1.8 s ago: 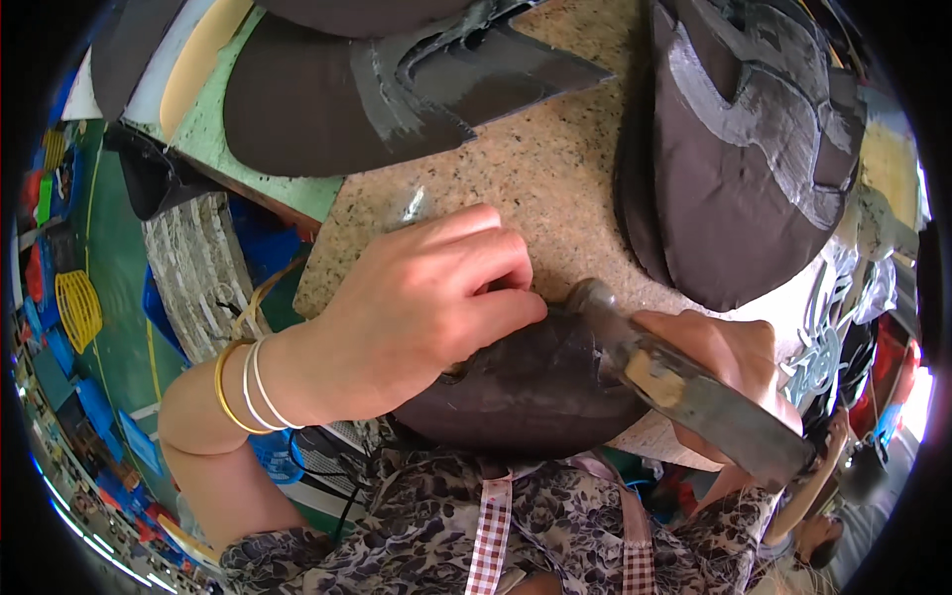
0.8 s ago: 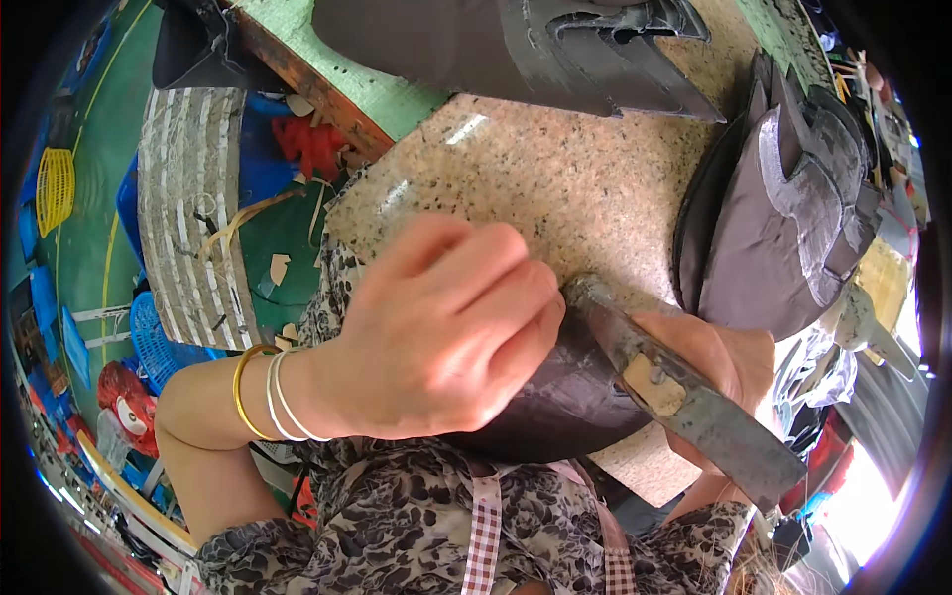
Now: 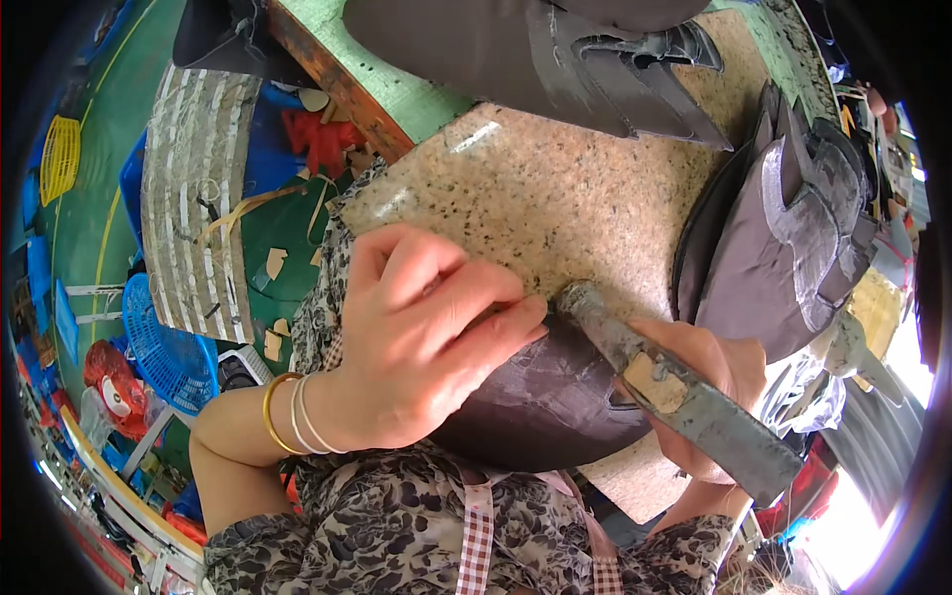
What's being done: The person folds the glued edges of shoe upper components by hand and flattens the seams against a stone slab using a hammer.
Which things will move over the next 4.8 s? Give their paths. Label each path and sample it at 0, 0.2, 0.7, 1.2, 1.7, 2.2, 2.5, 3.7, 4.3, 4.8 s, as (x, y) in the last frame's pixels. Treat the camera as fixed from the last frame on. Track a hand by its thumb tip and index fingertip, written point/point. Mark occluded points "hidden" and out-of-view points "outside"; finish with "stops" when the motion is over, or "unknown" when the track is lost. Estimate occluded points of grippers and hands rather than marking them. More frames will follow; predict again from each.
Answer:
metal hammer with wooden handle: (659, 385) (665, 389) (664, 383) (659, 394) (705, 359) (838, 473) (826, 425) (674, 79) (685, 77) (672, 79)
dark brown shoe upper: (535, 405) (550, 409) (562, 405) (558, 405) (555, 398) (623, 400) (800, 251) stops
dark brown shoe upper: (632, 9) (632, 9) (632, 9) (632, 9) (632, 9) (632, 9) (632, 9) (491, 0) outside outside
left hand: (501, 356)/(525, 310) (506, 350)/(532, 314) (514, 356)/(539, 322) (513, 359)/(538, 323) (501, 387)/(522, 362) (727, 393)/(735, 380) (793, 86)/(795, 70) outside outside outside
right hand: (616, 384)/(636, 327) (615, 383)/(637, 327) (612, 389)/(626, 333) (625, 377)/(646, 317) (628, 361)/(647, 297) (829, 458)/(832, 435) (800, 400)/(823, 375) (623, 63)/(650, 58) (633, 61)/(661, 58) (629, 70)/(651, 66)

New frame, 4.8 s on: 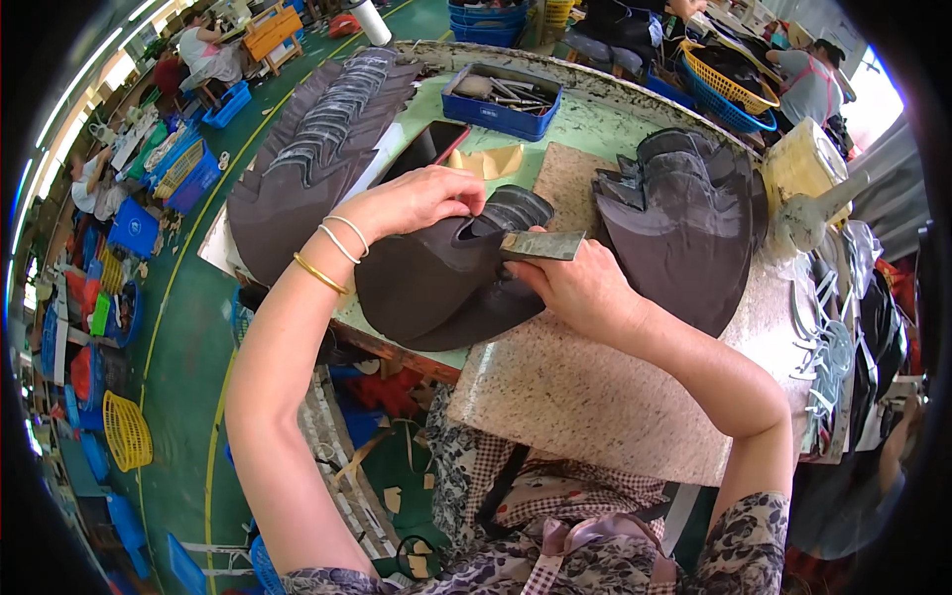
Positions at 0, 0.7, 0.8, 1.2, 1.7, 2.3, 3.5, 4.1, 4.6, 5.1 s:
metal hammer with wooden handle: (540, 248) (517, 246) (509, 242) (632, 314) (654, 429) (632, 462) (688, 474) (679, 474) (674, 464) (675, 449)
dark brown shoe upper: (424, 275) (307, 283) (305, 328) (577, 479) (646, 486) (653, 521) (598, 465) (597, 469) (601, 471) (608, 473)
left hand: (461, 217)/(474, 212) (305, 205)/(319, 202) (271, 237)/(287, 239) (559, 451)/(595, 442) (627, 508)/(650, 506) (636, 545)/(665, 546) (613, 439)/(632, 427) (604, 437)/(623, 426) (599, 434)/(616, 422) (597, 436)/(607, 424)
right hand: (518, 267)/(527, 251) (504, 268)/(517, 251) (500, 261)/(514, 247) (599, 336)/(613, 346) (634, 465)/(624, 446) (620, 500)/(613, 474) (683, 492)/(681, 450) (667, 484)/(670, 446) (665, 469)/(663, 437) (670, 455)/(658, 422)

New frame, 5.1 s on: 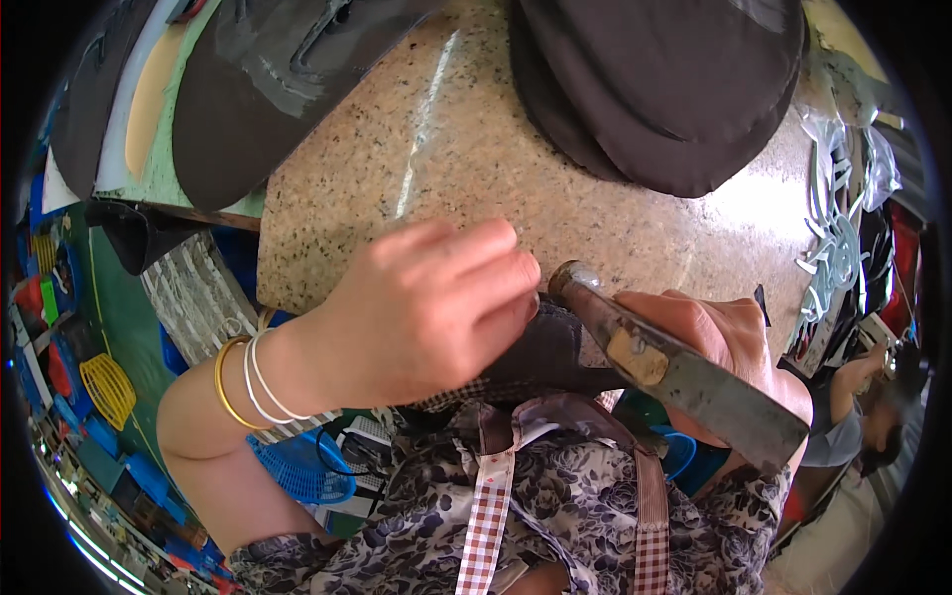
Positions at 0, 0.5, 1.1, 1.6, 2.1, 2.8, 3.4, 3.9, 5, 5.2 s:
metal hammer with wooden handle: (643, 358) (629, 339) (615, 334) (605, 328) (636, 316) (913, 269) outside outside (470, 277) (668, 321)
dark brown shoe upper: (535, 361) (521, 353) (521, 351) (526, 351) (535, 345) (603, 366) (719, 22) stops
dark brown shoe upper: (268, 82) (268, 82) (268, 82) (268, 82) (268, 82) (268, 82) (293, 77) (302, 63) (416, 465) (529, 411)
left hand: (514, 309)/(528, 295) (489, 308)/(470, 298) (460, 328)/(466, 307) (463, 350)/(455, 313) (476, 360)/(473, 326) (657, 309)/(654, 281) (380, 8)/outside outside/(276, 5) (306, 490)/(293, 496) (503, 385)/(515, 359)
right hand: (633, 360)/(620, 307) (613, 361)/(589, 292) (595, 349)/(561, 293) (597, 348)/(557, 292) (592, 342)/(545, 284) (878, 289)/(873, 234) outside outside (471, 387)/(452, 352) (630, 371)/(622, 338)

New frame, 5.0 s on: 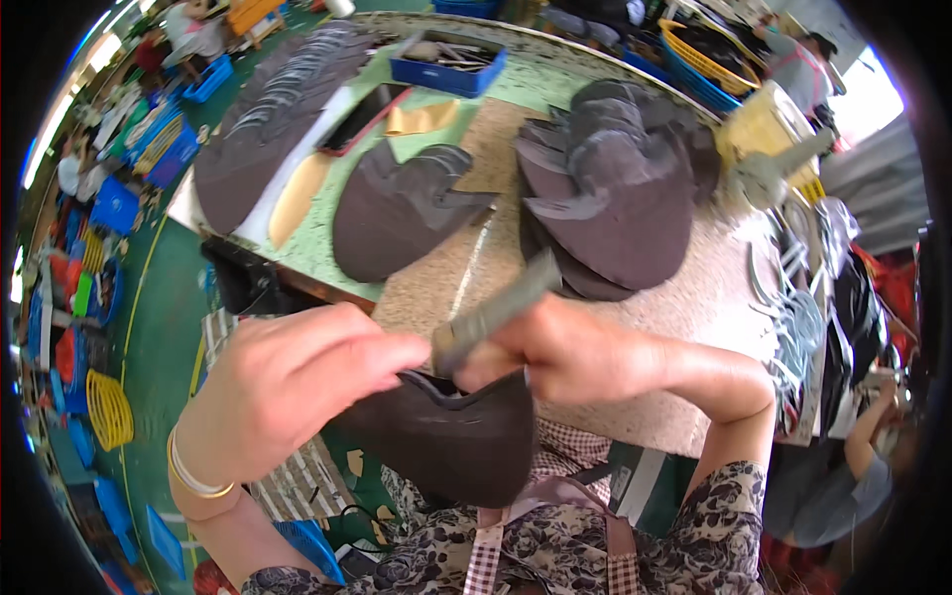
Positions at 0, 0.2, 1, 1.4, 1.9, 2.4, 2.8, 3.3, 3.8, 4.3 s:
metal hammer with wooden handle: (488, 320) (602, 364) (616, 419) (600, 424) (599, 410) (597, 394) (594, 380) (584, 382) (569, 384) (564, 373)
dark brown shoe upper: (446, 431) (520, 429) (513, 427) (516, 432) (511, 426) (521, 426) (532, 424) (535, 428) (545, 431) (548, 431)
left hand: (397, 388)/(407, 359) (503, 396)/(509, 378) (530, 381)/(556, 371) (527, 381)/(550, 369) (513, 379)/(535, 361) (517, 379)/(519, 362) (500, 386)/(506, 373) (486, 399)/(491, 375) (492, 415)/(491, 384) (492, 421)/(488, 392)
right hand: (485, 371)/(477, 364) (582, 397)/(576, 379) (606, 436)/(604, 392) (589, 437)/(595, 391) (588, 418)/(594, 374) (594, 398)/(583, 363) (588, 399)/(569, 355) (575, 397)/(557, 356) (564, 393)/(539, 361) (556, 386)/(532, 358)

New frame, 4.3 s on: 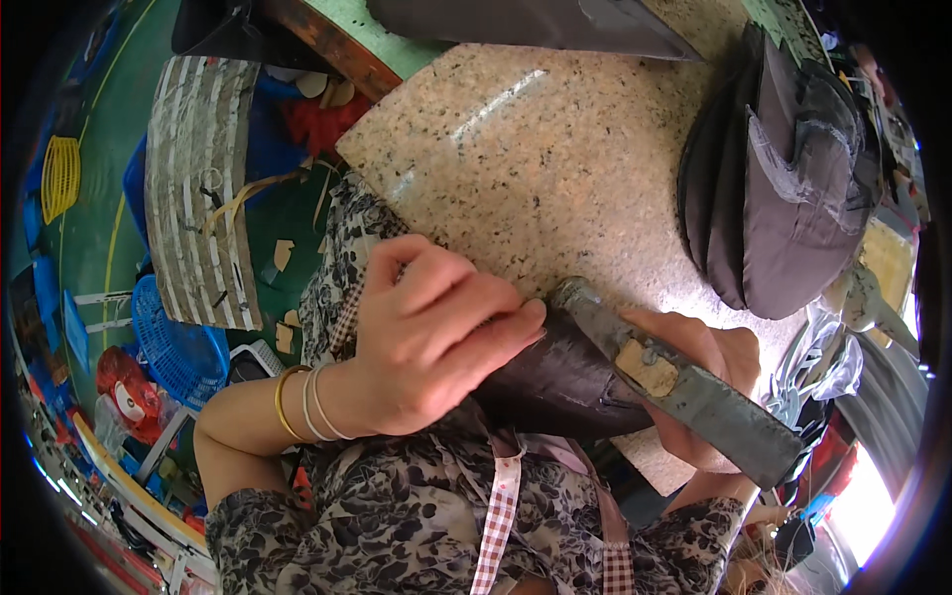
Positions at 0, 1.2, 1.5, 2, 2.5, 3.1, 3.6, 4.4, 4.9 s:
metal hammer with wooden handle: (652, 370) (842, 311) (805, 65) (780, 104) (692, 190) (727, 169) (729, 398) (646, 408) (644, 412)
dark brown shoe upper: (550, 384) (806, 193) stops
dark brown shoe upper: (521, 21) (521, 21) (527, 26) (518, 99) outside (464, 256) (560, 392) (537, 377) (541, 371)
left hand: (499, 348)/(525, 317) (672, 13)/outside (625, 12)/outside (627, 47)/(617, 41) outside (592, 188)/(648, 146) (625, 343)/(655, 342) (585, 321)/(624, 330) (579, 312)/(615, 311)
right hand: (624, 373)/(625, 319) (817, 305)/(826, 272) (764, 61)/(760, 52) (741, 90)/(746, 85) (660, 199)/(674, 174) (685, 178)/(696, 158) (690, 414)/(708, 382) (622, 424)/(654, 377) (632, 416)/(650, 374)

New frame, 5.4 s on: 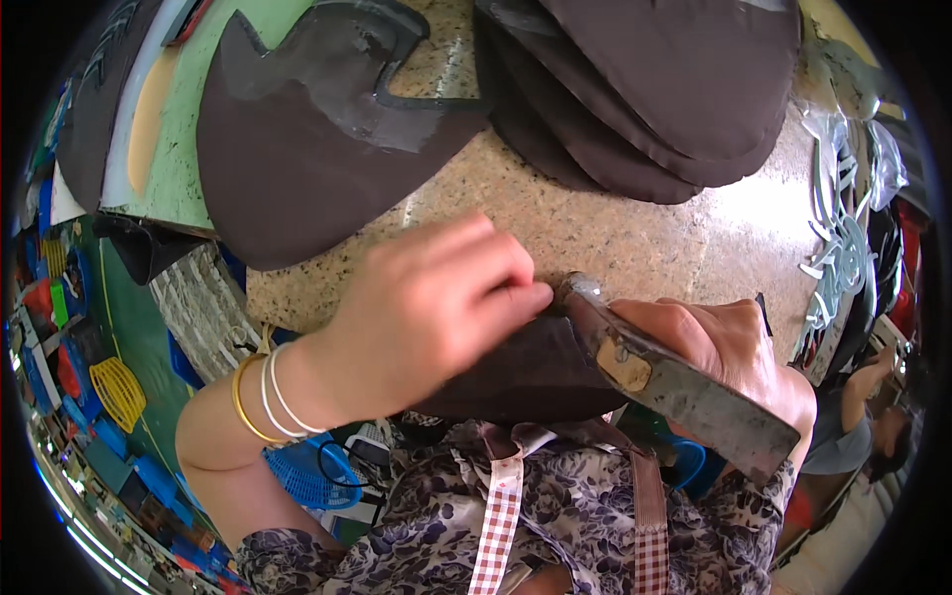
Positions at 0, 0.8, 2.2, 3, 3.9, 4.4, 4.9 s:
metal hammer with wooden handle: (632, 367) (602, 357) (593, 345) (593, 325) (796, 263) (702, 68) (677, 398)
dark brown shoe upper: (521, 372) (531, 371) (545, 368) (565, 353) (589, 60) stops
dark brown shoe upper: (320, 134) (320, 134) (320, 134) (320, 134) (320, 134) (260, 267) (516, 368)
left hand: (510, 308)/(516, 292) (468, 338)/(487, 311) (468, 363)/(446, 333) (532, 397)/(519, 360) outside (281, 181)/(291, 104) (550, 305)/(573, 282)
right hand: (626, 363)/(610, 311) (605, 369)/(572, 290) (566, 363)/(535, 306) (553, 333)/(526, 283) (753, 266)/(762, 231) (666, 50)/(667, 18) (639, 398)/(642, 360)

